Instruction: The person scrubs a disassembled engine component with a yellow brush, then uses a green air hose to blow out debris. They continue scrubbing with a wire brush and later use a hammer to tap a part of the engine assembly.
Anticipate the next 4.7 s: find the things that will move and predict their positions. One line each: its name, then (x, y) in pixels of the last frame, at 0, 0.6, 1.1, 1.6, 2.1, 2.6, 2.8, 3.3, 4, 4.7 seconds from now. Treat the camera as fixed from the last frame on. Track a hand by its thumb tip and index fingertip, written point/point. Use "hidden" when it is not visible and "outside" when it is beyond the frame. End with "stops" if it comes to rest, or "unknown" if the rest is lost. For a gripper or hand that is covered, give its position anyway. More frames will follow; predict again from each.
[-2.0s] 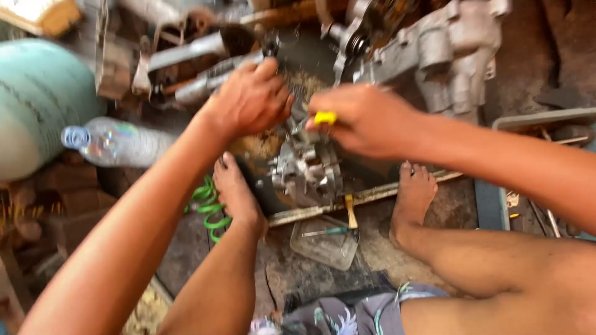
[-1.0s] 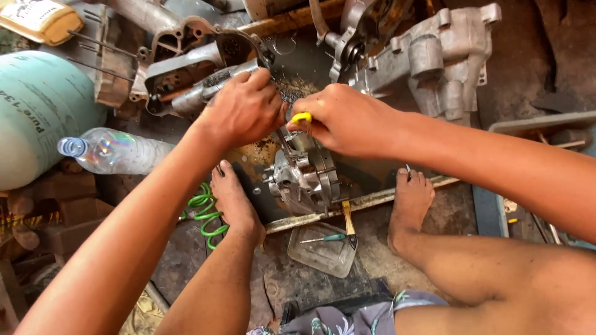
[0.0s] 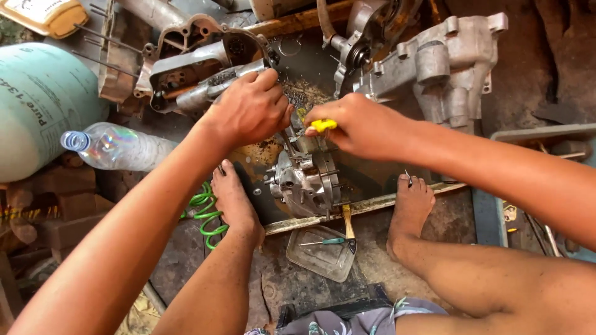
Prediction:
yellow wire brush: (318, 124) (320, 120) (311, 123) (312, 138) (324, 143) (342, 136) (341, 164) (350, 132) (341, 102) (334, 98)
right hand: (325, 134)/(312, 127) (334, 130)/(311, 121) (312, 132)/(294, 127) (312, 147)/(289, 136) (330, 155)/(302, 147) (352, 142)/(335, 136) (338, 174)/(319, 169) (341, 120)/(340, 126) (329, 107)/(328, 117) (326, 106)/(322, 115)

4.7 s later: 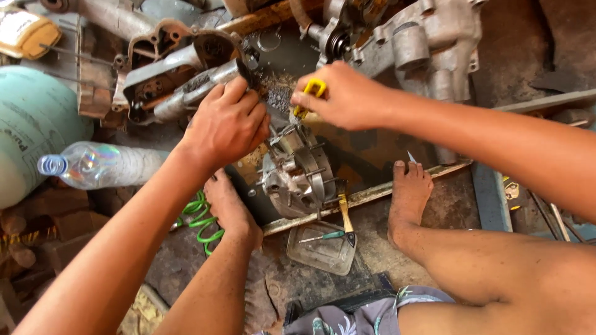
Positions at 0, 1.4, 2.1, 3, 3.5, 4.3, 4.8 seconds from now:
yellow wire brush: (309, 96) (342, 117) (365, 191) (336, 214) (338, 196) (349, 187) (353, 192)
right hand: (301, 105)/(300, 114) (335, 113)/(331, 121) (345, 180)/(345, 178) (341, 242)/(329, 217) (322, 206)/(322, 196) (341, 189)/(341, 187) (340, 197)/(345, 193)

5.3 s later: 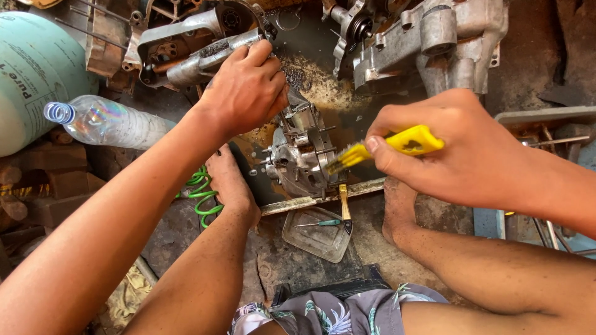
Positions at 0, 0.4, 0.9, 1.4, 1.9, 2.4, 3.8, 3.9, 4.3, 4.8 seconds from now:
yellow wire brush: (382, 149) (368, 142) (369, 138) (373, 136) (377, 147) (385, 151) (365, 172) (365, 168) (427, 147) (362, 115)
left hand: (293, 87)/(269, 89) (293, 90)/(268, 89) (292, 90)/(268, 89) (292, 89)/(268, 89) (292, 90)/(268, 88) (291, 89)/(268, 89) (292, 90)/(270, 90) (291, 88)/(267, 91) (295, 95)/(277, 82) (273, 80)/(264, 67)
right hand: (369, 146)/(374, 154) (362, 141)/(359, 149) (367, 135)/(362, 141) (373, 128)/(364, 134) (368, 140)/(365, 148) (369, 146)/(378, 156) (391, 196)/(383, 192) (415, 197)/(388, 189) (431, 183)/(421, 158) (349, 120)/(341, 118)

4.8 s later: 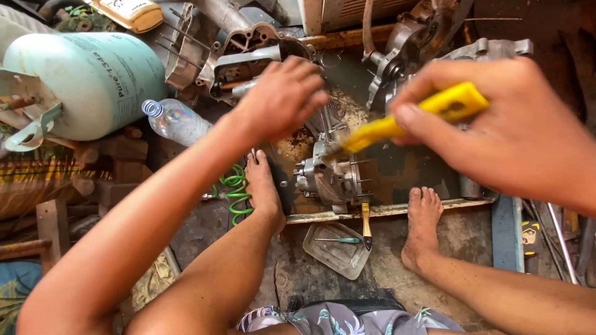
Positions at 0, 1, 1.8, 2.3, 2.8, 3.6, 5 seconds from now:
yellow wire brush: (400, 123) (279, 171) (327, 224) stops
metal air blow gun: hidden (178, 195) (178, 195) (182, 199) (187, 204) (132, 198) (427, 251)
green coiled air hose: (236, 192) (236, 192) (236, 192) (236, 192) (228, 244) (228, 247) (321, 270)
left hand: (330, 98)/(321, 90) (277, 174)/(278, 171) (248, 148)/(249, 152) (177, 208)/(169, 218) (180, 220)/(184, 224) (148, 219)/(152, 213) (400, 199)/(400, 172)
right hand: (397, 116)/(391, 116) (274, 192)/(275, 175) (321, 232)/(326, 214) (270, 222)/(270, 207) (210, 175)/(206, 169) (166, 199)/(163, 192) (459, 217)/(425, 205)

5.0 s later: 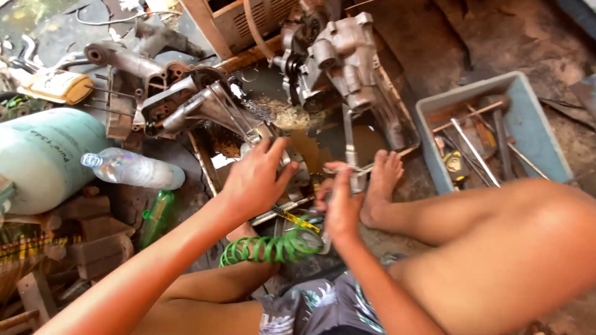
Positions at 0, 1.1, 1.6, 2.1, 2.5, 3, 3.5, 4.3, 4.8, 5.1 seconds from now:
metal air blow gun: (328, 200) (319, 190) (318, 189) (321, 191) (321, 184) stops
green coiled air hose: (270, 249) (271, 221) (270, 223) (273, 230) stops
left hand: (293, 167)/(288, 147) (264, 130)/(255, 132) stops
right hand: (347, 167)/(326, 167) (331, 176)/(310, 199) (330, 177)/(311, 199) (329, 179)/(314, 201) (326, 168)/(313, 194) (329, 173)/(314, 195) stops

